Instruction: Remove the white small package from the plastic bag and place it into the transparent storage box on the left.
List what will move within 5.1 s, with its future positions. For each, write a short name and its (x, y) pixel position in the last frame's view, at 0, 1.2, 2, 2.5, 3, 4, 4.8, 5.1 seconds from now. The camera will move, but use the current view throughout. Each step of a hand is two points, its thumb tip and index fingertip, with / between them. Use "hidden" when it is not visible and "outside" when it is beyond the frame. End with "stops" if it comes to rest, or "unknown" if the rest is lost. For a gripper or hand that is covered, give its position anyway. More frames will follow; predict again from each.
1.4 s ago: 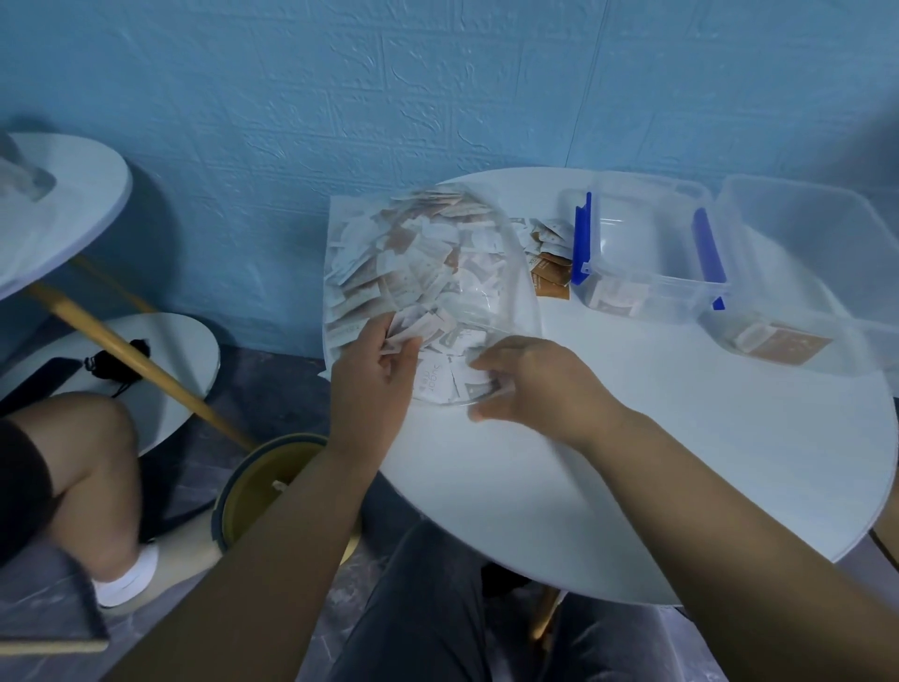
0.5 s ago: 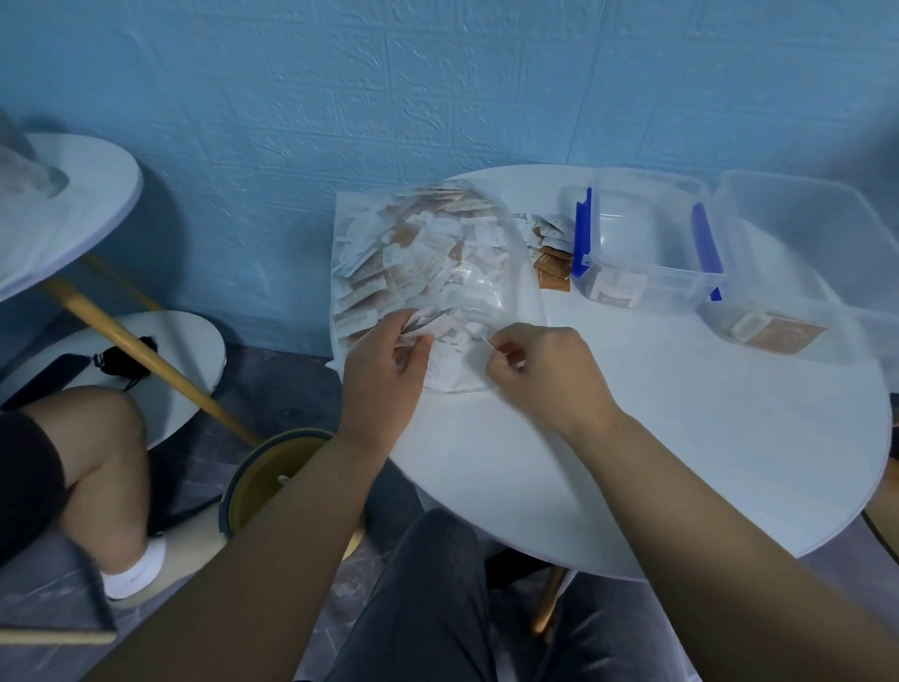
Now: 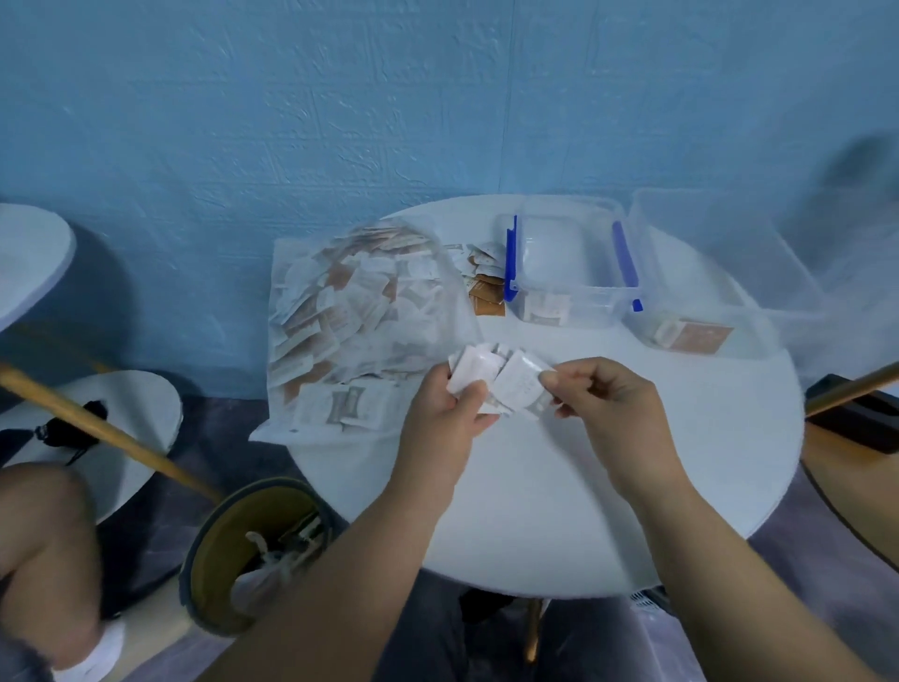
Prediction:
stack of small white packets: (497, 378) (527, 401) (529, 406) (537, 406) (579, 234) (545, 282) (550, 275) hidden
left hand: (482, 384)/(486, 358) (518, 409)/(504, 371) (527, 416)/(524, 388) (529, 413)/(521, 388) (566, 306)/(532, 256) (560, 315)/(521, 259) (432, 378)/(426, 397) (342, 411)/(344, 396)
right hand: (544, 375)/(547, 379) (543, 410)/(526, 386) (537, 411)/(528, 374) (543, 413)/(528, 394) (590, 235)/(585, 221) (543, 280)/(541, 278) (462, 354)/(455, 355) (421, 387)/(405, 380)

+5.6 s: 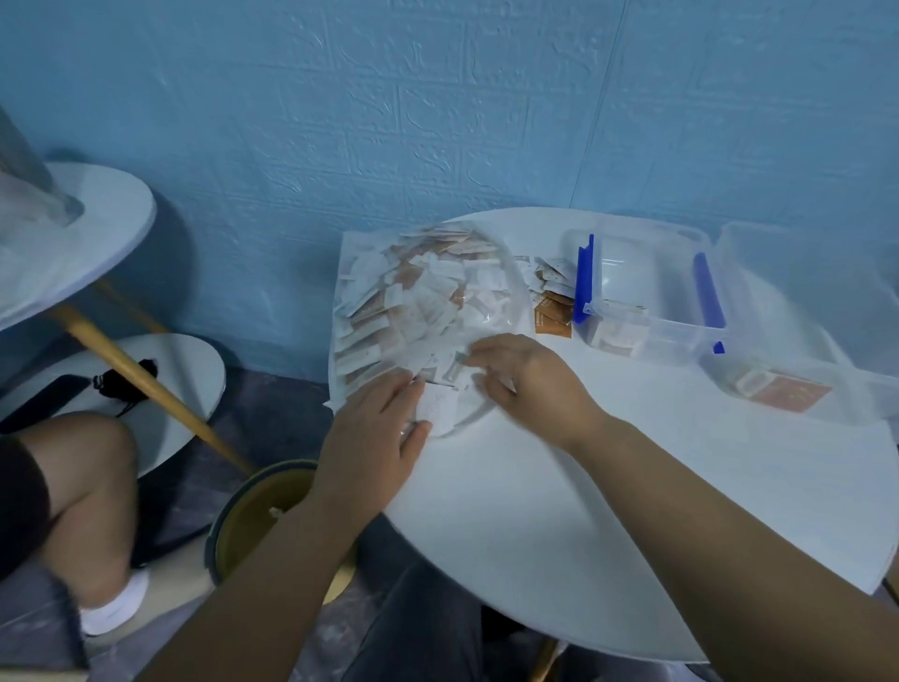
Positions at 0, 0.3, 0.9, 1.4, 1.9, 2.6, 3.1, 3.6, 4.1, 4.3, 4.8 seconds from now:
stack of small white packets: hidden hidden (399, 366) (430, 387) (422, 356) (543, 382) (592, 420) (604, 440) (596, 447) (595, 440) (601, 435)
left hand: (419, 435)/(415, 395) (430, 424)/(432, 397) (403, 358)/(393, 355) (428, 385)/(427, 379) (416, 347)/(412, 333) (558, 383)/(545, 360) (572, 410)/(571, 378) (613, 451)/(603, 416) (612, 463)/(604, 422) (612, 454)/(596, 407) (598, 437)/(587, 379)
right hand: (482, 376)/(464, 352) (470, 397)/(446, 363) (476, 403)/(462, 374) (441, 407)/(464, 364) (490, 374)/(494, 354) (561, 387)/(562, 367) (634, 433)/(662, 435) (613, 447)/(640, 415) (645, 417)/(620, 421) (614, 433)/(610, 402) (618, 449)/(608, 409)

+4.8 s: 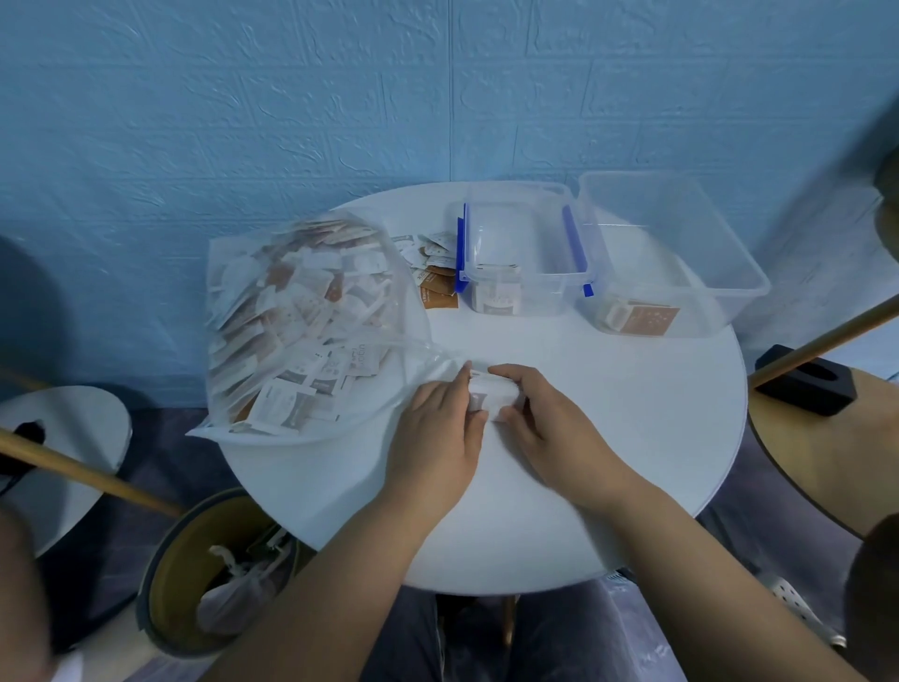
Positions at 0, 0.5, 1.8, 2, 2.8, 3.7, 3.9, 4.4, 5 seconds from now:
stack of small white packets: (490, 394) (497, 397) (492, 256) (493, 256) (493, 263) (484, 261) hidden hidden hidden
stack of small white packets: hidden hidden hidden hidden hidden hidden hidden (297, 377) (282, 361)
left hand: (483, 397)/(467, 344) (483, 410)/(473, 395) (517, 296)/(471, 246) (516, 297)/(470, 245) (479, 276)/(474, 234) (303, 392)/(294, 354) (315, 415)/(325, 400) (307, 387)/(298, 338) (275, 344)/(278, 336)
right hand: (504, 404)/(489, 368) (496, 408)/(487, 383) (491, 260)/(486, 249) (479, 252)/(481, 254) (482, 255)/(479, 249) (345, 345)/(330, 311) (353, 396)/(325, 354) (346, 393)/(346, 338) (359, 380)/(353, 355)

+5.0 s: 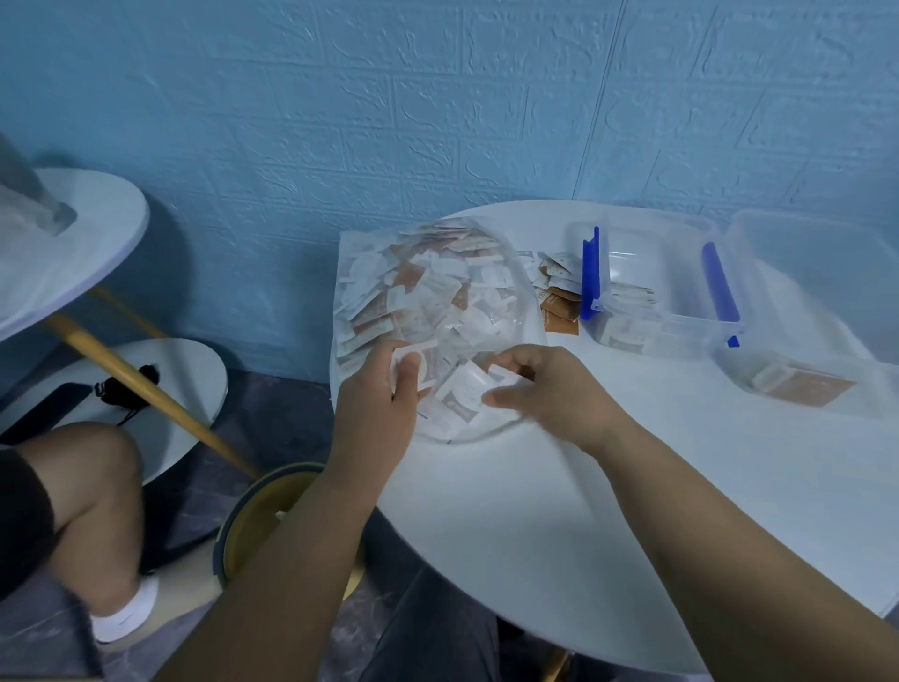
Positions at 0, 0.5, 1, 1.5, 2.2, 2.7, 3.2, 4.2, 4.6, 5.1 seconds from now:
stack of small white packets: (413, 364) (444, 382) (402, 364) (422, 376) (420, 381) (424, 383) (613, 410) (651, 443) (672, 445) (668, 448)
left hand: (412, 348)/(409, 338) (456, 381)/(430, 355) (404, 364)/(380, 338) (422, 376)/(397, 351) (420, 378)/(395, 353) (426, 378)/(401, 354) (589, 405)/(606, 378) (630, 451)/(626, 405) (635, 440)/(621, 374) (634, 440)/(626, 376)
right hand: (481, 396)/(476, 369) (467, 373)/(452, 355) (461, 420)/(443, 388) (466, 416)/(450, 368) (465, 418)/(457, 367) (479, 411)/(458, 367) (614, 425)/(634, 399) (659, 451)/(656, 394) (659, 449)/(698, 380) (651, 454)/(656, 395)

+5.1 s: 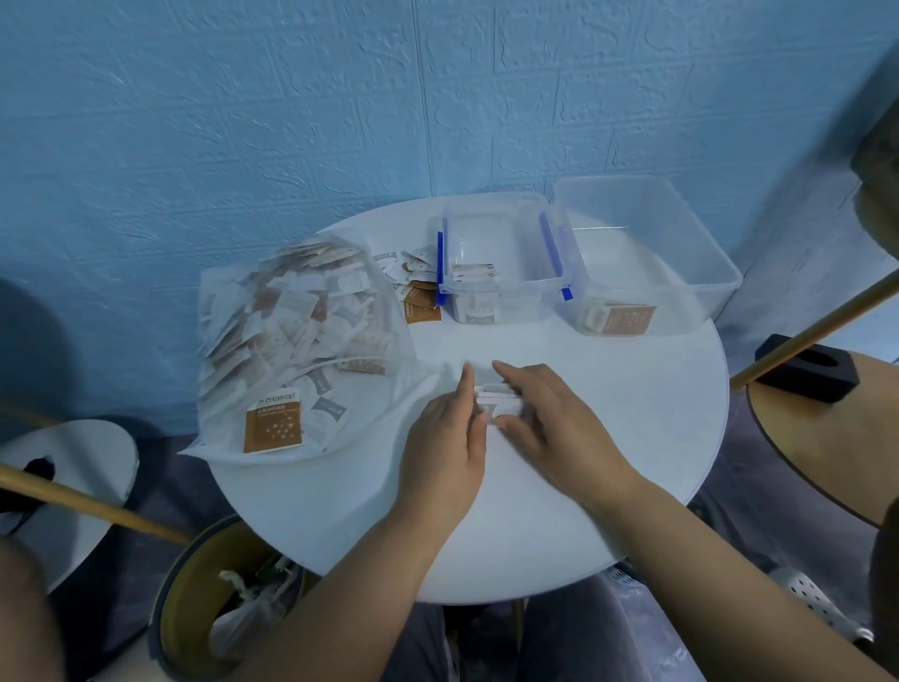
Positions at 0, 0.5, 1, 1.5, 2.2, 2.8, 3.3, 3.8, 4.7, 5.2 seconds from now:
stack of small white packets: (497, 401) (490, 404) (494, 277) (481, 236) (470, 252) (470, 263) (455, 251) hidden hidden hidden
bunch of brown and white packets: (272, 423) (272, 423) (272, 423) (272, 423) (272, 423) (272, 423) (272, 423) (298, 409) (280, 359) (296, 338)
left hand: (482, 402)/(467, 347) (493, 410)/(483, 392) (487, 293)/(480, 275) (506, 286)/(454, 255) (499, 293)/(452, 254) (488, 286)/(449, 251) (306, 411)/(314, 418) (319, 432)/(318, 393) (279, 359)/(277, 368) (286, 344)/(283, 345)
right hand: (494, 410)/(490, 357) (496, 407)/(485, 364) (498, 290)/(482, 272) (492, 228)/(484, 227) (461, 258)/(463, 256) (467, 258)/(464, 259) (368, 367)/(356, 368) (358, 391)/(343, 356) (370, 365)/(366, 367) (358, 364)/(362, 336)

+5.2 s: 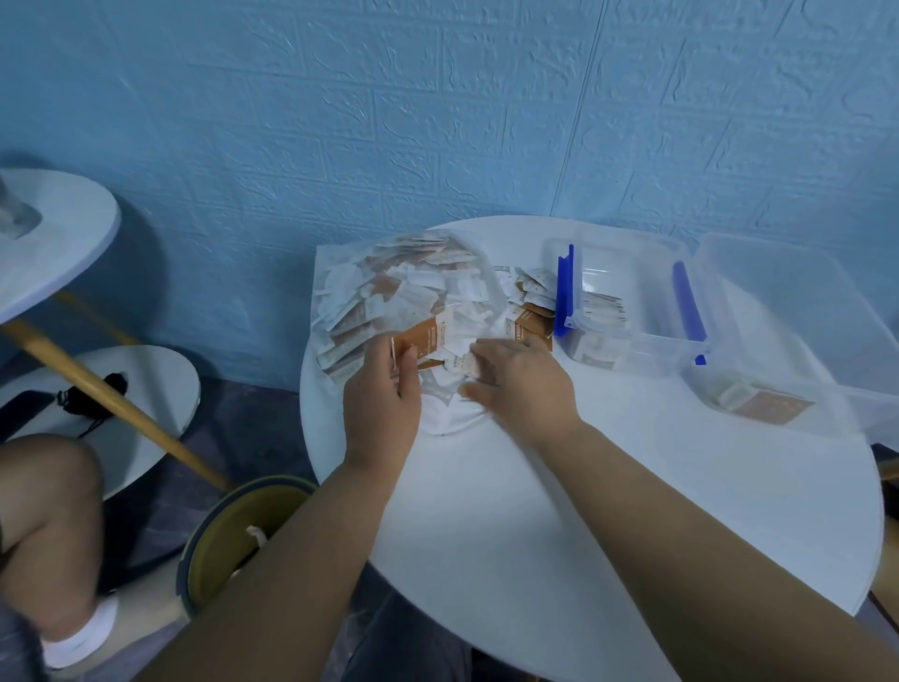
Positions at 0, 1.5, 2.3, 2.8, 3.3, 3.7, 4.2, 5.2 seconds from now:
bunch of brown and white packets: (419, 339) (389, 300) (396, 323) (474, 368) (623, 450) (611, 460) (603, 467) (628, 479)
left hand: (409, 343)/(401, 341) (374, 297)/(364, 287) (380, 319)/(368, 305) (443, 358)/(452, 349) (619, 459)/(615, 431) (619, 454)/(617, 425) (547, 453)/(559, 451) (614, 487)/(601, 462)
right hand: (464, 377)/(472, 349) (429, 363)/(415, 321) (428, 411)/(435, 360) (504, 375)/(506, 357) (649, 460)/(667, 422) (630, 479)/(622, 421) (624, 474)/(629, 466) (627, 490)/(627, 469)

